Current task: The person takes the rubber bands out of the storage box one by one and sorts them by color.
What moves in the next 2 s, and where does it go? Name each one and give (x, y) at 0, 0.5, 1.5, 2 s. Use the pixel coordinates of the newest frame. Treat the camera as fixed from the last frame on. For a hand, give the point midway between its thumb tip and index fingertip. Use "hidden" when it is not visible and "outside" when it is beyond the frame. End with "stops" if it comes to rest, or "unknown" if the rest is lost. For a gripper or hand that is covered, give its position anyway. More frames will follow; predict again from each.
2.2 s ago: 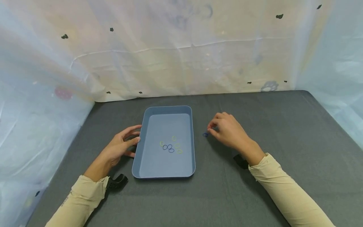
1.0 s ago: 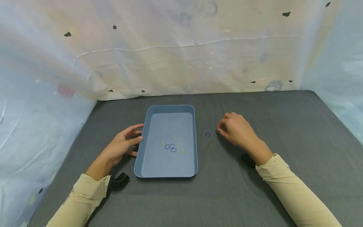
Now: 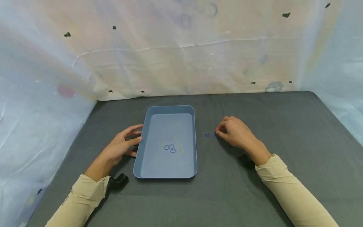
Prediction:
right hand: (215, 134) (215, 134) (208, 133) (192, 136)

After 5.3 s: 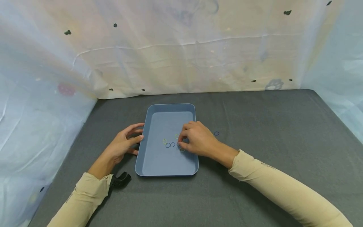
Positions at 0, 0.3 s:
small blue rubber band: (179, 145) (187, 141)
right hand: (178, 145) (185, 141)

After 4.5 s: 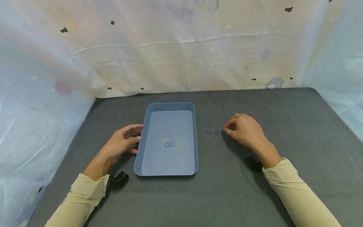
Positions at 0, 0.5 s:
right hand: (223, 131) (208, 133)

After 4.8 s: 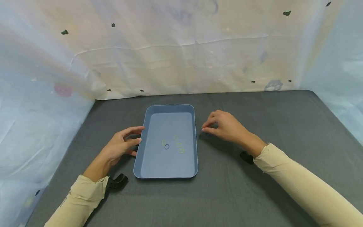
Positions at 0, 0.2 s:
right hand: (201, 131) (208, 132)

